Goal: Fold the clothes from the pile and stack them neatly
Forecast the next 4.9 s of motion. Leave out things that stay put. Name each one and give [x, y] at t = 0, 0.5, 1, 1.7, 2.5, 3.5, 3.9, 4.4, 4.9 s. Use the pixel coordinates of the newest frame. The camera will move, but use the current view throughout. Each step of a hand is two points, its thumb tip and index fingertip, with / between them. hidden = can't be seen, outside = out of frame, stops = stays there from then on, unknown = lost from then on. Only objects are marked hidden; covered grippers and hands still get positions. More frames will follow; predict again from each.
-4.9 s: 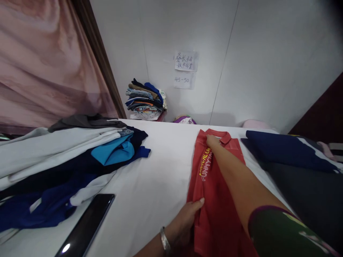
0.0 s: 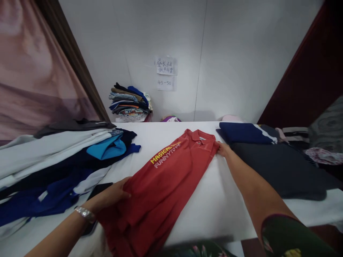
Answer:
red polo shirt with lettering: [163, 182] [170, 173] [182, 179] [184, 178] [184, 177] [184, 179] [183, 180] [195, 188] [195, 188]
left hand: [130, 197]/[139, 182] [128, 180]/[138, 166] [136, 169]/[143, 162] [157, 161]/[157, 159] [157, 157]/[154, 164] [158, 159]/[156, 162] [157, 159]/[157, 161] [168, 177]/[163, 170] [167, 177]/[163, 172]
right hand: [216, 140]/[215, 141] [228, 141]/[229, 138] [253, 183]/[253, 176] [219, 147]/[214, 142] [217, 145]/[217, 148] [206, 153]/[209, 147] [202, 161]/[205, 154] [183, 182]/[181, 170] [183, 182]/[182, 171]

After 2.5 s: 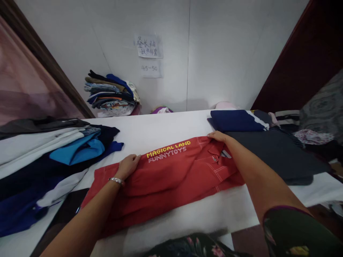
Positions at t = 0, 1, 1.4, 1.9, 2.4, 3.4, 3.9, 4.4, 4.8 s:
red polo shirt with lettering: [167, 177] [167, 179] [165, 181] [174, 193] [174, 193] [174, 193] [172, 188] [166, 195] [172, 188]
left hand: [141, 155]/[138, 163] [142, 157]/[141, 159] [140, 157]/[142, 158] [151, 177]/[148, 169] [151, 177]/[147, 171] [111, 182]/[99, 179] [110, 177]/[101, 174] [94, 176]/[96, 184] [111, 185]/[103, 173]
right hand: [207, 136]/[207, 139] [196, 146]/[199, 139] [191, 155]/[195, 147] [169, 180]/[168, 167] stops

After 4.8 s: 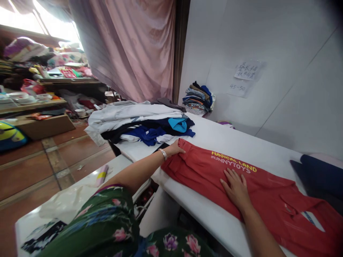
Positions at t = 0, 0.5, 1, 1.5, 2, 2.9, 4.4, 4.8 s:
red polo shirt with lettering: [235, 183] [213, 170] [200, 163] [196, 162] [198, 162] [197, 163] [202, 162] [202, 162]
left hand: [188, 150]/[184, 141] [175, 131]/[177, 120] [179, 131]/[180, 123] [223, 168]/[225, 160] [235, 159]/[235, 160] [235, 157]/[231, 159] [228, 163]/[227, 156] [212, 181]/[216, 170]
right hand: [222, 181]/[223, 172] [215, 176]/[216, 166] [254, 186]/[254, 176] [275, 182]/[274, 175] [263, 170]/[264, 171] [260, 171]/[261, 175] [270, 185]/[265, 178] [288, 219]/[299, 214]

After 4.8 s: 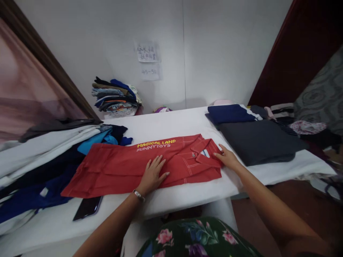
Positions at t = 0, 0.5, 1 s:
red polo shirt with lettering: [150, 166] [150, 166] [179, 163]
left hand: [167, 173]/[166, 160] [182, 179]/[179, 165] [121, 168]/[114, 163]

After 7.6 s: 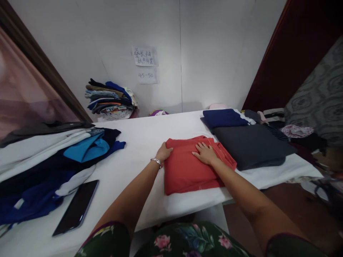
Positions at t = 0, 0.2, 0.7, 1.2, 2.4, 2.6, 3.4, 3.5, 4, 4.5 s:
left hand: [173, 148]/[167, 142] [173, 140]/[170, 139] [172, 144]/[167, 147] [179, 147]/[176, 142] [184, 145]/[182, 144] [184, 145]/[183, 144] [184, 141]/[182, 144] [184, 141]/[181, 143] [183, 142]/[180, 144] [168, 152]/[161, 153]
right hand: [193, 152]/[196, 145] [192, 152]/[195, 145] [196, 150]/[196, 147] [190, 141]/[190, 135] [200, 142]/[198, 140] [200, 141]/[198, 139] [195, 140]/[196, 133] [196, 139]/[197, 132] [196, 139]/[199, 134] [235, 170]/[236, 159]

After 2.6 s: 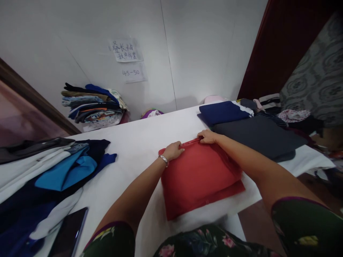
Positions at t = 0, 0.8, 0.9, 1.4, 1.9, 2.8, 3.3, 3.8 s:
red polo shirt with lettering: [200, 177] [200, 178] [199, 177] [198, 176] [199, 172] [174, 170] stops
left hand: [183, 149]/[182, 148] [182, 145]/[181, 148] [182, 145]/[180, 147] [182, 146]/[179, 148] [166, 161]/[159, 162] [145, 177]/[138, 168] [151, 199]/[151, 182] [154, 201]/[151, 183]
right hand: [200, 142]/[197, 140] [195, 142]/[195, 133] [196, 141]/[196, 132] [195, 141]/[198, 134] [244, 175]/[243, 160] [215, 183]/[211, 172] [205, 191]/[200, 186] [203, 194]/[198, 189]

